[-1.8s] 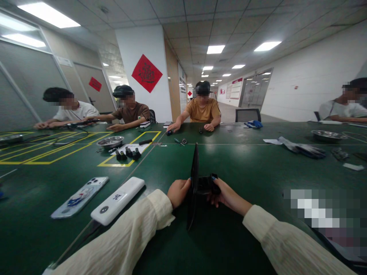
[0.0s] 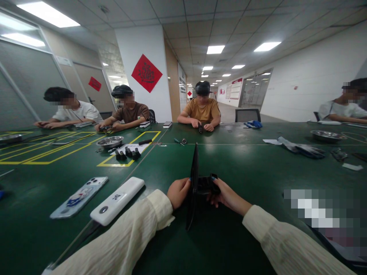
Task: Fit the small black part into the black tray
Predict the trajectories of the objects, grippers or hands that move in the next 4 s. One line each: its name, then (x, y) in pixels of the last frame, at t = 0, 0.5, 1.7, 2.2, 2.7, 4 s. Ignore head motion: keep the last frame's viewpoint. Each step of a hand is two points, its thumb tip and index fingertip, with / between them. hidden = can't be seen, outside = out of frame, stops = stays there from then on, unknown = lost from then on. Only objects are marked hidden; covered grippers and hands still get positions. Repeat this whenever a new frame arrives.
left hand: (192, 180)/(194, 189) (191, 182)/(194, 189) (190, 184)/(193, 190) (190, 178)/(186, 194) (191, 179)/(188, 195) (192, 181)/(194, 187)

